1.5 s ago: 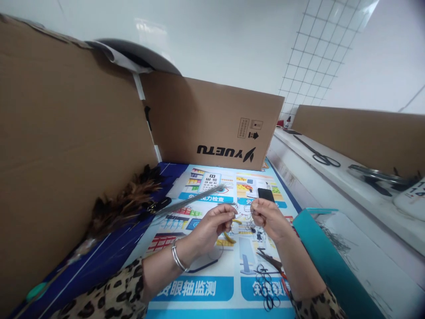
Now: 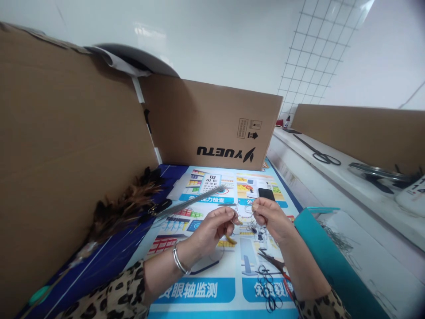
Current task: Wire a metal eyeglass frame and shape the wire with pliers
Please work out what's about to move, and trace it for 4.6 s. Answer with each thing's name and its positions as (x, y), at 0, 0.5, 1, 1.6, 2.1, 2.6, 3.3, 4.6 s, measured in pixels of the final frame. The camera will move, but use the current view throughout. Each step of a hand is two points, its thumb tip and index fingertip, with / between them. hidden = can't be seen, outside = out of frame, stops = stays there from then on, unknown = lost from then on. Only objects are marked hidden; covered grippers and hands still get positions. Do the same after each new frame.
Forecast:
thin wire piece with black joint and yellow-brown tips: (238, 219) (239, 221) (240, 221) (242, 221) (241, 222) (242, 223) (242, 224) (226, 221)
left hand: (233, 213)/(235, 219) (235, 217)/(235, 220) (235, 216)/(236, 211) (236, 222)/(240, 203) (237, 223)/(244, 207) (237, 225)/(244, 208) (237, 224)/(244, 210) (223, 213)/(225, 211)
right hand: (254, 205)/(256, 210) (254, 206)/(257, 213) (255, 207)/(258, 213) (254, 210)/(257, 215) (253, 211)/(256, 216) (253, 212)/(255, 216) (253, 212)/(254, 216) (238, 216)/(240, 220)

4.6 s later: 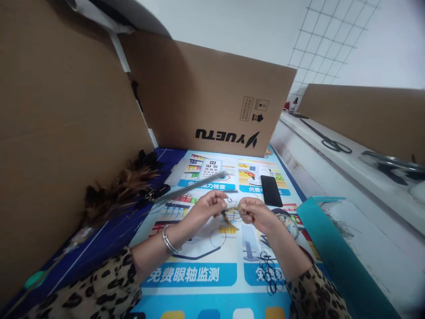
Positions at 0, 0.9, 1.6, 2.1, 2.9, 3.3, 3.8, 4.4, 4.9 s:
left hand: (227, 202)/(228, 199) (224, 207)/(221, 207) (220, 204)/(219, 206) (220, 205)/(219, 208) (221, 207)/(220, 209) (223, 208)/(222, 209) (221, 205)/(219, 211) (223, 211)/(223, 213) (218, 206)/(216, 209)
right hand: (242, 206)/(244, 209) (240, 202)/(242, 207) (233, 204)/(235, 208) (235, 204)/(236, 206) (236, 208)/(236, 210) (236, 208)/(237, 210) (237, 208)/(237, 211) (232, 214)/(232, 217) (246, 208)/(245, 212)

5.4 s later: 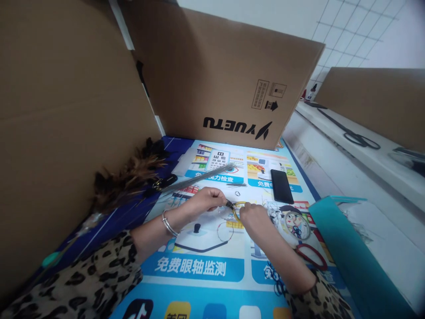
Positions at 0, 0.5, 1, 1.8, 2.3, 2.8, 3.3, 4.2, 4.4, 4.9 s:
left hand: (227, 201)/(225, 205) (226, 202)/(225, 205) (226, 202)/(224, 206) (227, 204)/(225, 207) (227, 207)/(226, 210) (226, 205)/(225, 208) (223, 207)/(223, 209) (220, 207)/(221, 209) (220, 206)/(221, 208) (221, 211)/(222, 213)
right hand: (248, 214)/(244, 216) (252, 209)/(250, 211) (247, 211)/(246, 211) (253, 214)/(247, 211) (249, 210)/(247, 210) (243, 213)/(241, 212) (245, 214)/(244, 211) (240, 215)/(238, 213) (239, 216)/(238, 213) (243, 206)/(239, 206)

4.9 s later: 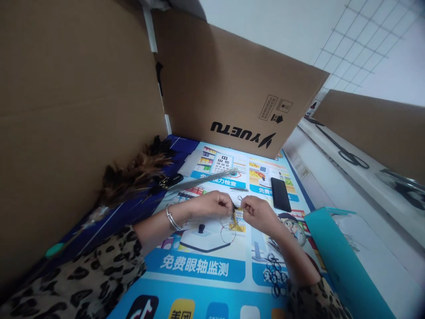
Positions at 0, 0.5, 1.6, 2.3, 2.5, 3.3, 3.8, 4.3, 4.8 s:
left hand: (229, 214)/(230, 216) (232, 220)/(233, 221) (235, 213)/(233, 216) (238, 215)/(236, 216) (239, 215)/(236, 217) (234, 204)/(232, 206) stops
right hand: (248, 211)/(244, 211) (241, 211)/(236, 212) (244, 209)/(244, 209) (242, 206)/(243, 208) (242, 206)/(243, 208) (249, 202)/(249, 204) stops

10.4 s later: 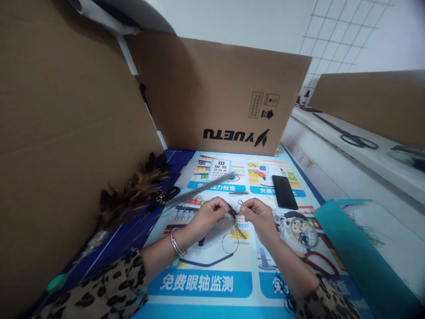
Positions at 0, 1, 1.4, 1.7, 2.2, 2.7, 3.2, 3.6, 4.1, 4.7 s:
left hand: (228, 210)/(226, 212) (227, 210)/(225, 214) (227, 209)/(225, 213) (230, 209)/(228, 213) (232, 212)/(232, 211) (230, 215)/(232, 217) (229, 216)/(231, 218) (229, 217)/(232, 220) (232, 217)/(232, 220) (229, 222)/(230, 226)
right hand: (243, 208)/(244, 210) (240, 210)/(241, 212) (243, 207)/(244, 209) (238, 210)/(239, 213) (238, 210)/(240, 213) (238, 212)/(239, 213) (238, 213)/(239, 214) (238, 213)/(239, 213) (239, 212)/(239, 212) (241, 216)/(237, 219)

